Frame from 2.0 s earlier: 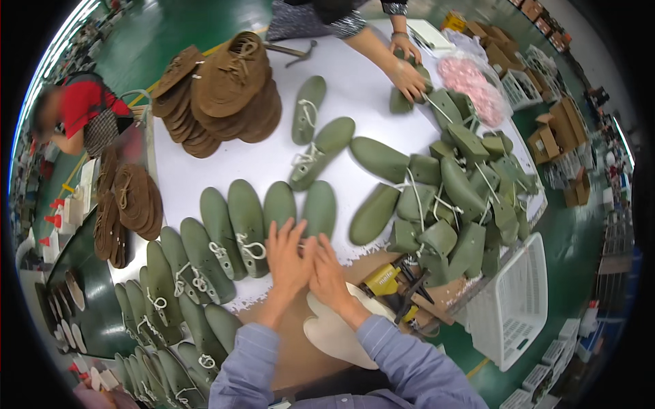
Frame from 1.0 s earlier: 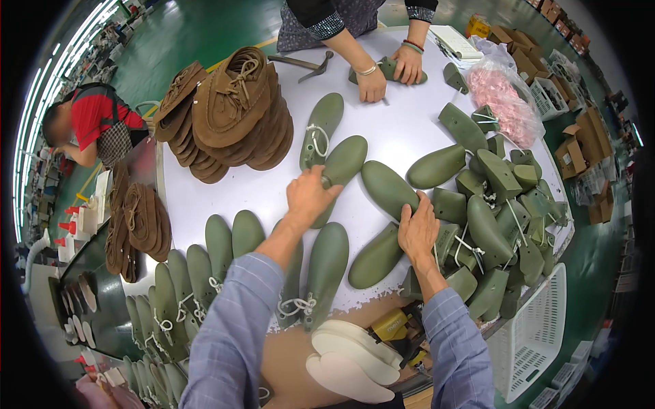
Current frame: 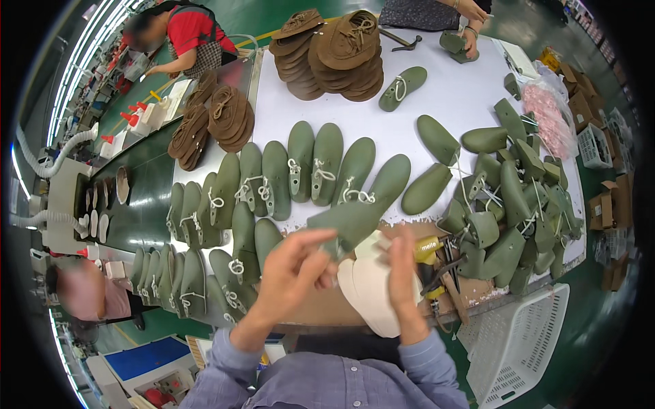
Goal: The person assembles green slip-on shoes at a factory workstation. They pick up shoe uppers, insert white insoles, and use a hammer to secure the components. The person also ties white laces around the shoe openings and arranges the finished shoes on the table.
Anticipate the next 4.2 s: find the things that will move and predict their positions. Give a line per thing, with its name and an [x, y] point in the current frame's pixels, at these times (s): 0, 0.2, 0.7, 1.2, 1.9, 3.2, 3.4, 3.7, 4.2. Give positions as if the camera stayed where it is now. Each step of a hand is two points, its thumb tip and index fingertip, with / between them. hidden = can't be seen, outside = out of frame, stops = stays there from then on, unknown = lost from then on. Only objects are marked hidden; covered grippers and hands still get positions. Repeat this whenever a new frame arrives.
green shoe last with white cord: [346, 225] [274, 323] [278, 317] [304, 307] [300, 307] [304, 306] [295, 307] [296, 292] [291, 278]
left hand: [325, 257]/[333, 237] [334, 324]/[339, 308] [319, 337]/[312, 319] [320, 314]/[333, 293] [265, 305]/[236, 288] [262, 267]/[251, 251] [313, 312]/[302, 290] [305, 308]/[305, 292] [284, 295]/[284, 285]
right hand: [395, 239]/[395, 226] [317, 305]/[320, 278] [358, 316]/[362, 304] [342, 326]/[346, 306] [333, 317]/[341, 303] [316, 318]/[329, 304] [315, 328]/[325, 310] [417, 320]/[429, 311] [498, 268]/[508, 263]

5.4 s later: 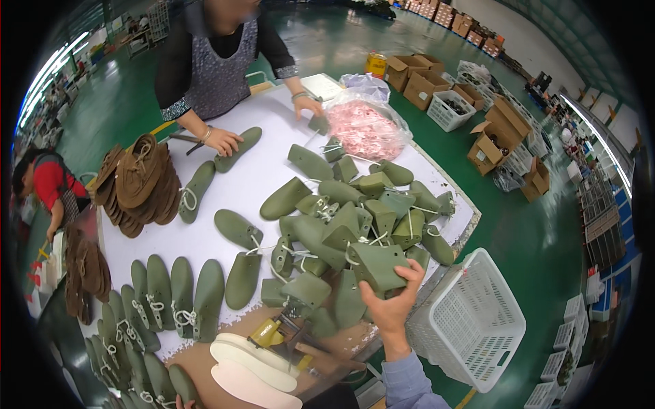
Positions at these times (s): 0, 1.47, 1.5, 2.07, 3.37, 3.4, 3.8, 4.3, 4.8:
green shoe last with white cord: [377, 270] outside outside [229, 396] [221, 408] [222, 408] outside outside outside
left hand: [197, 407]/[192, 400] outside/[211, 399] outside/[213, 398] outside/[229, 394] outside/[238, 404] outside/[238, 404] outside outside outside
right hand: [363, 284]/[398, 268] outside outside [248, 397]/[257, 386] outside outside outside outside outside

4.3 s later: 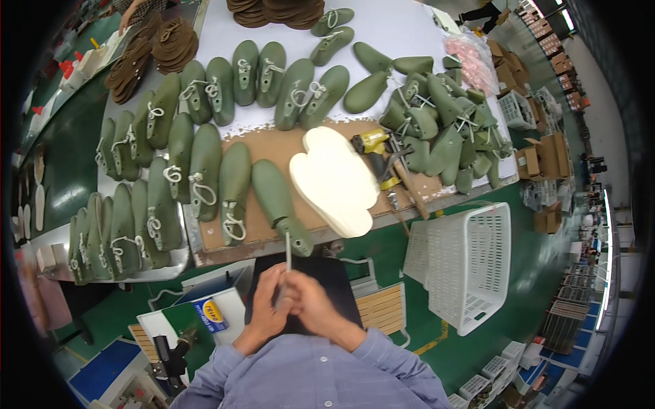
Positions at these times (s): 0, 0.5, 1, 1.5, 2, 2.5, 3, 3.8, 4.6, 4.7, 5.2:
green shoe last with white cord: [279, 204] [285, 207] [280, 256] [285, 303] [272, 291] [263, 282] [272, 281] [268, 277] stops
wooden-handled hammer: [409, 186] [409, 186] [409, 186] [406, 184] [401, 184] [307, 235] [305, 233] [304, 227] [303, 233] [310, 234] [302, 237]
left hand: [289, 295]/[284, 271] [319, 290]/[312, 271] [225, 309]/[237, 294] [271, 300]/[280, 293] [282, 254]/[292, 255] [285, 252]/[288, 253] stops
right hand: [289, 274]/[282, 284] [299, 278]/[305, 293] [395, 212]/[388, 210] [415, 190]/[415, 178] [400, 213]/[396, 191] [326, 248]/[309, 239] [322, 245]/[312, 239] [323, 247]/[313, 239] stops

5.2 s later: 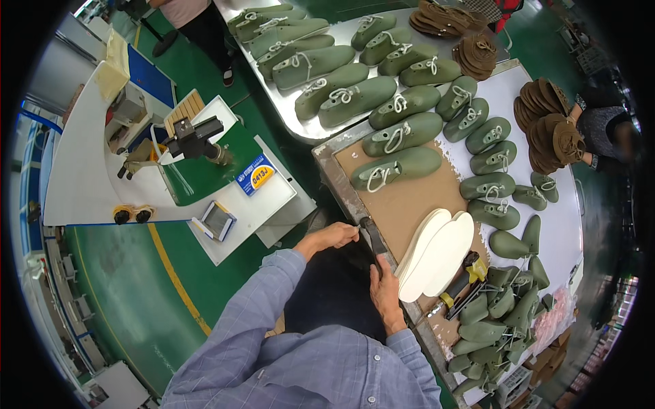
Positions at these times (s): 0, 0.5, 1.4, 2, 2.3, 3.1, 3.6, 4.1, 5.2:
green shoe last with white cord: [318, 221] [344, 213] [426, 186] [437, 205] [422, 212] [421, 206] [413, 210] [419, 207] [421, 206]
wooden-handled hammer: [377, 243] [454, 327] [462, 325] [462, 325] [462, 325] [462, 325] [462, 325] [444, 327] [417, 262]
left hand: [357, 229]/[356, 240] [347, 240]/[339, 253] [422, 246]/[412, 259] [419, 258]/[430, 261] [380, 228]/[399, 239] [378, 227]/[400, 237] [380, 216]/[399, 228] [386, 217]/[405, 227] [387, 214]/[405, 226]
right hand: [372, 268]/[376, 254] [441, 338]/[455, 332] [430, 224]/[414, 205] [425, 257]/[411, 252] [424, 278]/[419, 270] [396, 235]/[389, 244] [446, 312]/[453, 316] [432, 326]/[436, 329] [389, 256]/[387, 260]

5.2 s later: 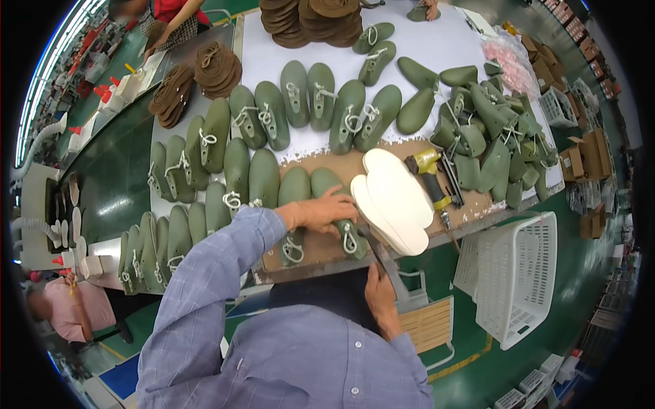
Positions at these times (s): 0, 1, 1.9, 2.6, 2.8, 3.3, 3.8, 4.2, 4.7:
green shoe last with white cord: hidden hidden [470, 139] [467, 133] [466, 127] [478, 68] [397, 203] [375, 212] [392, 214]
wooden-handled hammer: [381, 258] [483, 209] [505, 212] stops
stack of white insoles: [392, 200] [392, 200] [386, 199] [401, 187] [407, 184] [430, 174] [436, 168] stops
left hand: [334, 242]/[352, 228] [354, 232]/[356, 218] [385, 224]/[353, 215] [413, 215]/[373, 198] [418, 213]/[382, 195] [442, 200]/[410, 181] [395, 221]/[389, 193] [382, 218]/[363, 185] [408, 229]/[379, 188]
right hand: [370, 263]/[374, 264] [479, 217]/[483, 206] [464, 154]/[476, 142] [462, 137]/[463, 133] [475, 125]/[475, 127] [483, 61]/[485, 70] [401, 174]/[407, 183] [395, 203]/[395, 190] [402, 213]/[411, 203]

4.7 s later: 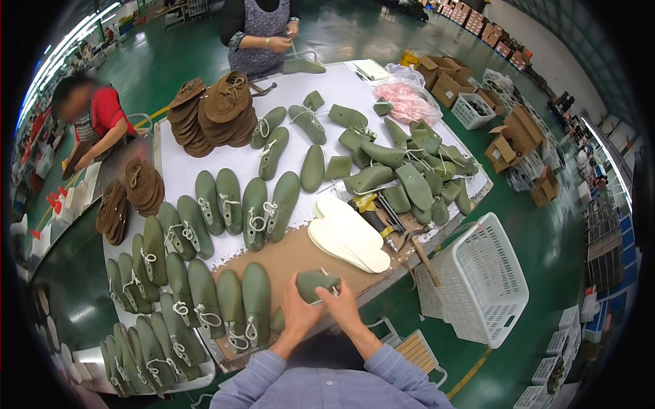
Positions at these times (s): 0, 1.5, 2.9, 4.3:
green shoe last with white cord: [310, 291] [309, 304] stops
left hand: [329, 298]/[294, 273] [328, 313]/[323, 297] stops
right hand: [319, 288]/[327, 275] [350, 296]/[353, 292] [362, 294]/[361, 289] [348, 308]/[350, 305]

